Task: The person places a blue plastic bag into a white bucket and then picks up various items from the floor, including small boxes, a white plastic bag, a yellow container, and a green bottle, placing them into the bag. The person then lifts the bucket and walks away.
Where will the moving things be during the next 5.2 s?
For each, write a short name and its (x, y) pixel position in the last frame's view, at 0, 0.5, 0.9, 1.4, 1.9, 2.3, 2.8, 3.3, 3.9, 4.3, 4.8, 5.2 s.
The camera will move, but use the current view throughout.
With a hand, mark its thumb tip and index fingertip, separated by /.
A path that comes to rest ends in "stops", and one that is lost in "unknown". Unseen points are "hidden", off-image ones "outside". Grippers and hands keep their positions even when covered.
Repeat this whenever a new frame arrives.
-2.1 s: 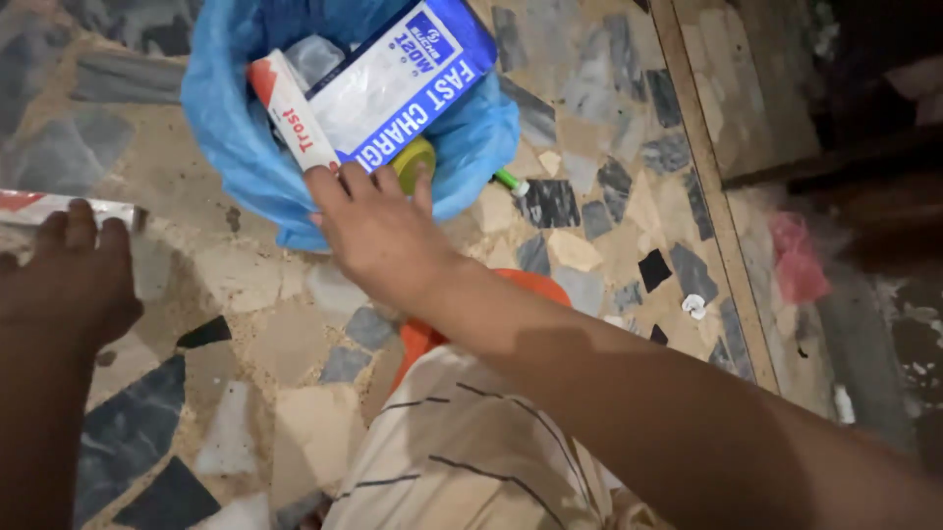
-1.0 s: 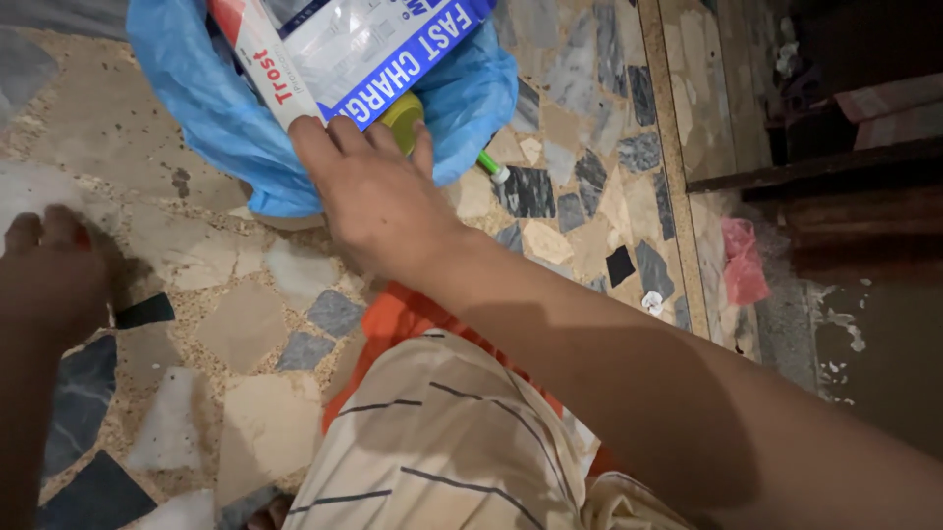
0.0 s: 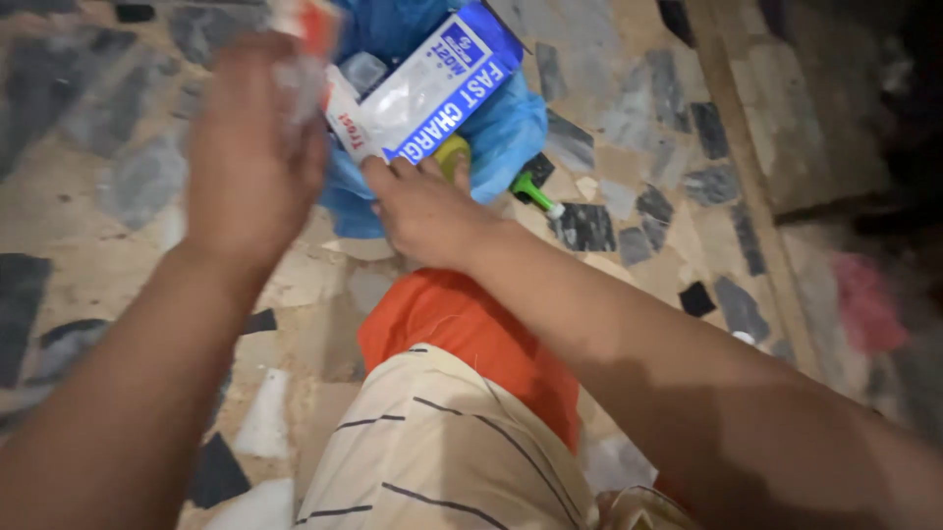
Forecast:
bucket lined with blue plastic bag: (413, 106) (429, 106) (430, 141) (444, 120) (451, 122) (451, 124) (446, 111) (458, 110) (451, 108) (453, 107) (460, 109) (458, 114)
small white and red box: (302, 52) (402, 130) (417, 136) (419, 144) (424, 140) (423, 139) (422, 143) (422, 144) (419, 146) (421, 151) (429, 139) (423, 138)
green plastic toy horn: (535, 194) (535, 194) (535, 194) (529, 197) (522, 195) (515, 217) (588, 99) (474, 155) (445, 154) stops
left hand: (306, 132)/(287, 62) (421, 248)/(409, 130) (444, 224)/(408, 173) (443, 224)/(406, 189) (429, 211)/(413, 202) (432, 211)/(408, 198) (439, 216)/(412, 194) (431, 209)/(408, 187) (442, 220)/(413, 177) (440, 234)/(416, 193) (464, 234)/(433, 148) (418, 159)/(376, 91)
right hand: (380, 213)/(371, 179) (525, 149)/(529, 119) (556, 211)/(557, 190) (548, 236)/(548, 208) (525, 242)/(526, 220) (526, 253)/(521, 245) (561, 162)/(580, 111) (509, 197)/(504, 156) (502, 235)/(503, 202) (502, 238)/(505, 193) (500, 234)/(500, 183) (501, 231)/(496, 177)

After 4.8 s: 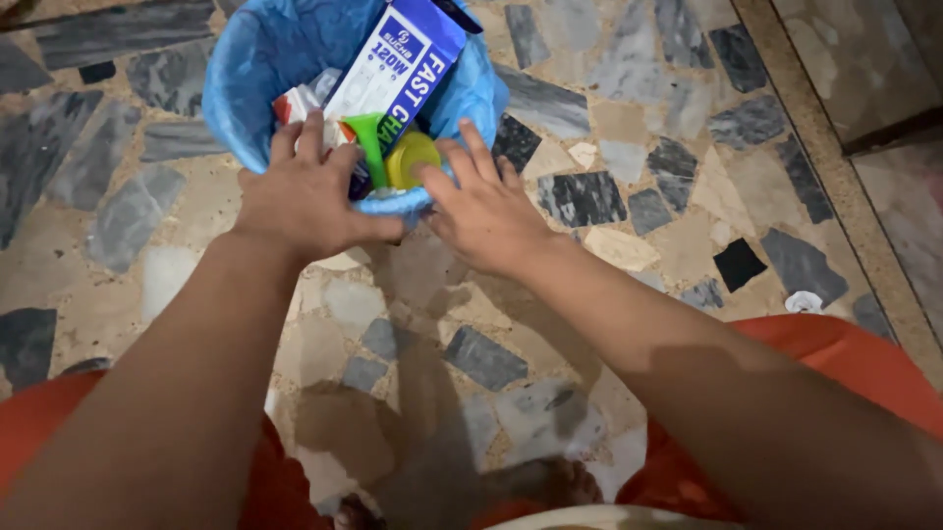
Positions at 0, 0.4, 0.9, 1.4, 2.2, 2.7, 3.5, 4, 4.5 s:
bucket lined with blue plastic bag: (355, 100) (353, 106) (354, 114) (392, 109) hidden hidden hidden hidden hidden
small white and red box: (333, 140) (323, 140) (316, 148) (357, 138) hidden hidden hidden hidden hidden
green plastic toy horn: (370, 147) (368, 147) (373, 149) (417, 143) hidden hidden hidden hidden hidden
left hand: (392, 234)/(347, 147) (322, 164)/(255, 102) (295, 147)/(256, 169) (323, 153)/(296, 179) unknown
right hand: (434, 227)/(421, 171) (438, 223)/(417, 166) (441, 225)/(418, 171) (500, 227)/(479, 200) unknown

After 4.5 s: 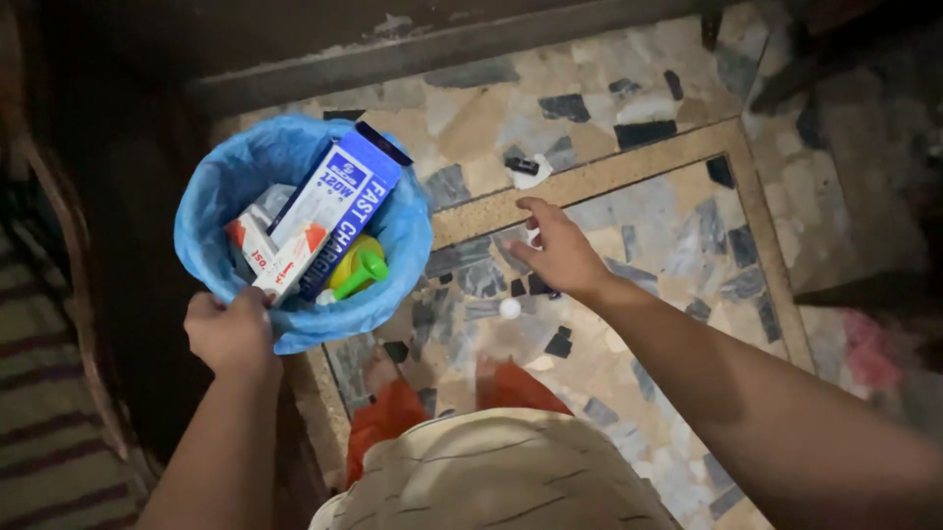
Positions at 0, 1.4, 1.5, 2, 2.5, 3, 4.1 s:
bucket lined with blue plastic bag: (304, 230) (363, 188) (363, 192) (364, 195) (358, 191) (361, 194) (358, 186)
small white and red box: (290, 262) (353, 187) (354, 192) stops
green plastic toy horn: (359, 275) (390, 195) (389, 200) stops
small round white container: (510, 308) (510, 308) (510, 308) (510, 308) (510, 308) (510, 308) (440, 204)
left hand: (256, 294)/(246, 301) (327, 199)/(325, 201) (330, 203)/(328, 206) (331, 203)/(326, 196) stops
right hand: (507, 246)/(520, 198) (461, 259)/(461, 242) (465, 271)/(468, 245) (472, 285)/(483, 255) (485, 290)/(495, 269) (504, 290)/(520, 294) (436, 211)/(457, 192)

